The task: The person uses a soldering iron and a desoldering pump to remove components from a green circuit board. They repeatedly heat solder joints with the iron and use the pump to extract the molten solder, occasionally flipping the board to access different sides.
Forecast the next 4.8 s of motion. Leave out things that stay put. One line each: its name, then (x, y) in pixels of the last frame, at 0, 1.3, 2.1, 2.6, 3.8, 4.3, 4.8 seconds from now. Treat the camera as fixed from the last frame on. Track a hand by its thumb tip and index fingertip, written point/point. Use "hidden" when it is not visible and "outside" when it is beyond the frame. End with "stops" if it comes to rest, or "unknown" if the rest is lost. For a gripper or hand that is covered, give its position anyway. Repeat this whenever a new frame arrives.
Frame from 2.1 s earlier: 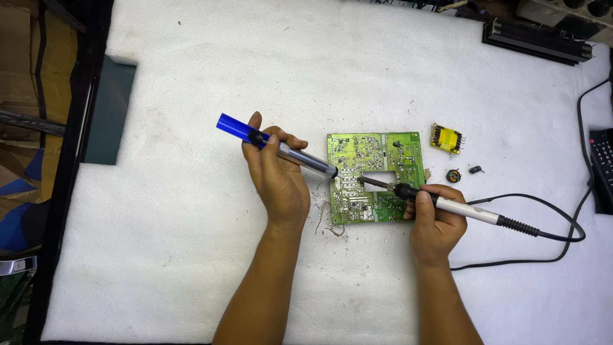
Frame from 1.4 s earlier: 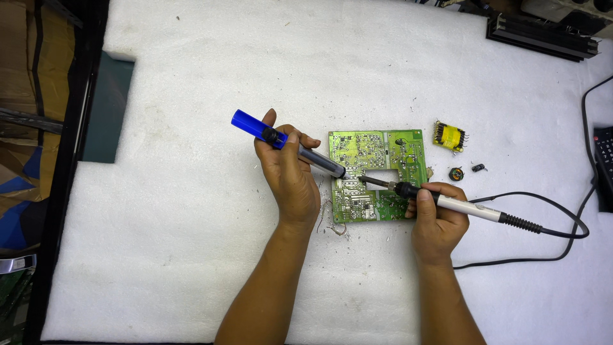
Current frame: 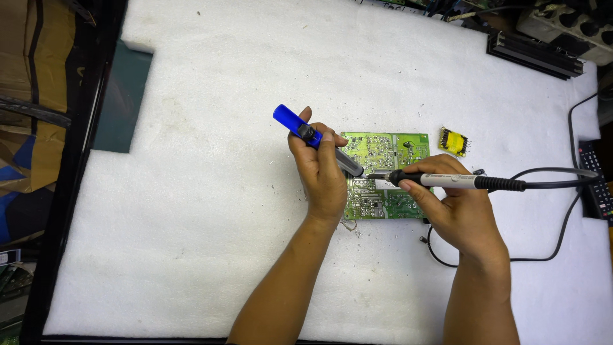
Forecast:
blue and silver desoldering pump: (321, 143) (324, 142) (284, 155) (282, 146) (313, 139) (317, 140) (320, 140)
soldering iron: (439, 180) (447, 190) (463, 196) (448, 200) (435, 176) (432, 183) (431, 189)
left hand: (329, 137)/(310, 113) (331, 136)/(316, 113) (227, 140)/(289, 152) (256, 125)/(254, 109) (320, 131)/(307, 112) (325, 133)/(312, 114) (330, 133)/(316, 115)
right hand: (402, 182)/(406, 170) (417, 193)/(412, 178) (457, 186)/(447, 185) (431, 191)/(428, 189) (408, 169)/(407, 166) (400, 175)/(407, 170) (400, 178)/(410, 174)

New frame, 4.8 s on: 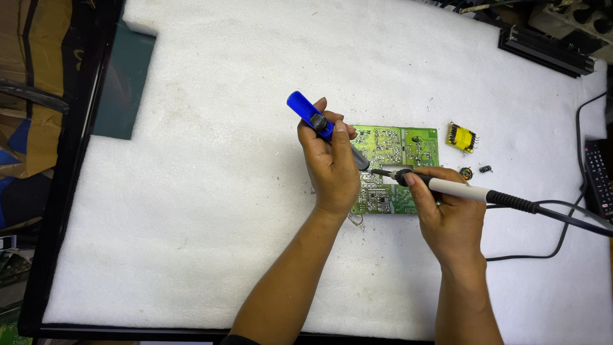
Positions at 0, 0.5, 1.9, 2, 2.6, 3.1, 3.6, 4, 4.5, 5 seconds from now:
blue and silver desoldering pump: (329, 132) (342, 134) (284, 137) (293, 136) (309, 131) (311, 131) (319, 129) (321, 128) (321, 128) (331, 129)
soldering iron: (441, 186) (461, 190) (448, 208) (447, 208) (446, 207) (445, 206) (448, 172) (434, 160) (436, 168) (457, 180)
left hand: (340, 126)/(326, 106) (353, 129)/(340, 107) (264, 115)/(271, 102) (270, 119)/(286, 105) (291, 118)/(310, 110) (298, 118)/(312, 109) (323, 120)/(324, 108) (329, 123)/(325, 103) (324, 123)/(323, 102) (340, 127)/(335, 108)
right hand: (409, 173)/(419, 170) (436, 180)/(438, 175) (429, 195)/(431, 192) (429, 195)/(430, 192) (427, 195)/(428, 192) (431, 194)/(427, 193) (425, 165)/(421, 164) (404, 161)/(399, 162) (404, 165)/(401, 163) (437, 173)/(430, 171)

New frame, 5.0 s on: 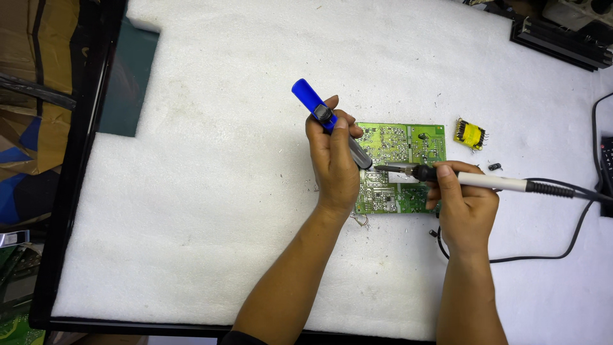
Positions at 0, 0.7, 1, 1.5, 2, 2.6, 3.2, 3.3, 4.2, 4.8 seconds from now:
blue and silver desoldering pump: (333, 126) (290, 141) (285, 130) (308, 130) (313, 128) (311, 127) (316, 127) (317, 128) (377, 143) (288, 130)
soldering iron: (464, 178) (466, 208) (450, 210) (448, 208) (444, 208) (433, 184) (431, 170) (431, 172) (497, 204) (473, 204)
left hand: (342, 124)/(337, 105) (230, 131)/(297, 141) (267, 113)/(267, 98) (291, 117)/(305, 105) (299, 118)/(315, 106) (301, 117)/(312, 105) (319, 119)/(315, 100) (320, 121)/(317, 101) (392, 147)/(389, 138) (270, 109)/(266, 93)
right hand: (443, 171)/(436, 169) (454, 194)/(447, 189) (434, 195)/(432, 191) (431, 196)/(428, 191) (423, 193)/(424, 187) (394, 178)/(401, 168) (397, 174)/(399, 162) (396, 176)/(397, 164) (489, 189)/(480, 183) (457, 190)/(457, 185)

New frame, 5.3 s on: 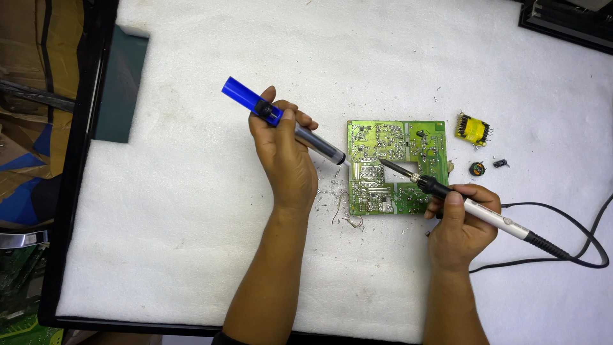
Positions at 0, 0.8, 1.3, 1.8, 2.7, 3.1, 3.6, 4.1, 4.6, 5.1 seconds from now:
blue and silver desoldering pump: (285, 123) (330, 135) (343, 136) (330, 135) (284, 117) (359, 158) (339, 156) (316, 143) (332, 157) (321, 160)
soldering iron: (466, 204) (505, 183) (559, 195) (564, 193) (499, 189) (508, 196) (510, 196) (526, 205) (505, 202) (506, 196)
green circuit board: (397, 168) (398, 167) (425, 149) (423, 154) (390, 168) (390, 168) (376, 141) (376, 148) (389, 156) (395, 162)
left hand: (291, 114)/(274, 95) (348, 136)/(321, 108) (369, 131)/(372, 115) (362, 133)/(358, 121) (297, 115)/(290, 89) (400, 201)/(378, 132) (355, 174)/(360, 109) (337, 142)/(319, 110) (348, 160)/(338, 135) (352, 153)/(340, 140)
right hand: (455, 192)/(457, 192) (500, 174)/(503, 158) (570, 203)/(574, 182) (583, 207)/(580, 186) (506, 184)/(491, 169) (516, 188)/(499, 173) (522, 190)/(504, 172) (536, 204)/(531, 184) (512, 200)/(507, 177) (501, 192)/(508, 178)

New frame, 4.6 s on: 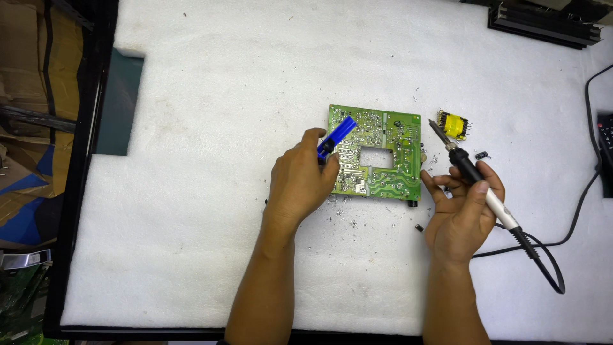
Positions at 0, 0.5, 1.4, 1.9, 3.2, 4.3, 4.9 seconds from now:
blue and silver desoldering pump: (319, 156) (308, 159) (289, 125) (303, 129) (311, 129) stops
soldering iron: (482, 188) (483, 182) (457, 193) (440, 219) (426, 231) (405, 243) (402, 241)
left hand: (333, 158)/(323, 136) (335, 150)/(325, 141) (280, 118)/(290, 99) (300, 125)/(309, 107) (312, 124)/(317, 110) stops
right hand: (487, 185)/(483, 164) (479, 179)/(484, 165) (446, 183)/(443, 181) (419, 206)/(432, 202) (411, 216)/(422, 215) (386, 233)/(399, 225) (384, 234)/(387, 224)

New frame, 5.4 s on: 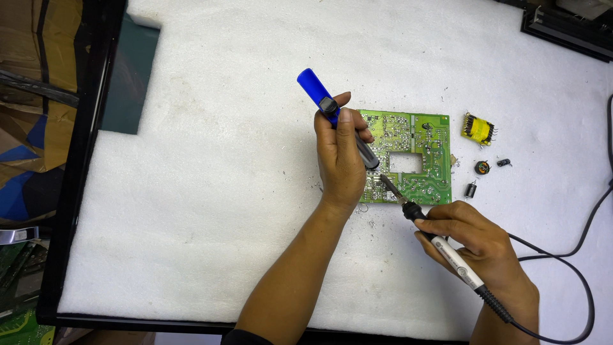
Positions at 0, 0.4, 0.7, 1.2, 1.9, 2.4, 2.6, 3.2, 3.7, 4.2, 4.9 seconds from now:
blue and silver desoldering pump: (339, 120) (342, 120) (349, 122) (365, 133) (294, 141) (290, 130) (300, 133) (315, 136) (320, 141) (320, 142) (316, 114)
soldering iron: (437, 241) (432, 244) (463, 233) (506, 218) (493, 211) (495, 207) (490, 207) (467, 200) (420, 191) (422, 193) (497, 196)
left hand: (343, 115)/(349, 100) (347, 115)/(353, 101) (355, 117)/(361, 101) (375, 134)/(384, 118) (240, 110)/(305, 152) (263, 109)/(284, 95) (268, 111)/(299, 101) (289, 115)/(302, 106) (291, 119)/(306, 111) (291, 120)/(306, 111) (321, 113)/(315, 90)
right hand: (420, 239)/(415, 221) (418, 242)/(413, 228) (440, 230)/(448, 214) (495, 209)/(500, 199) (489, 202)/(482, 196) (485, 202)/(485, 192) (470, 203)/(483, 193) (439, 199)/(466, 184) (383, 188)/(410, 174) (391, 187)/(409, 178) (499, 187)/(474, 181)

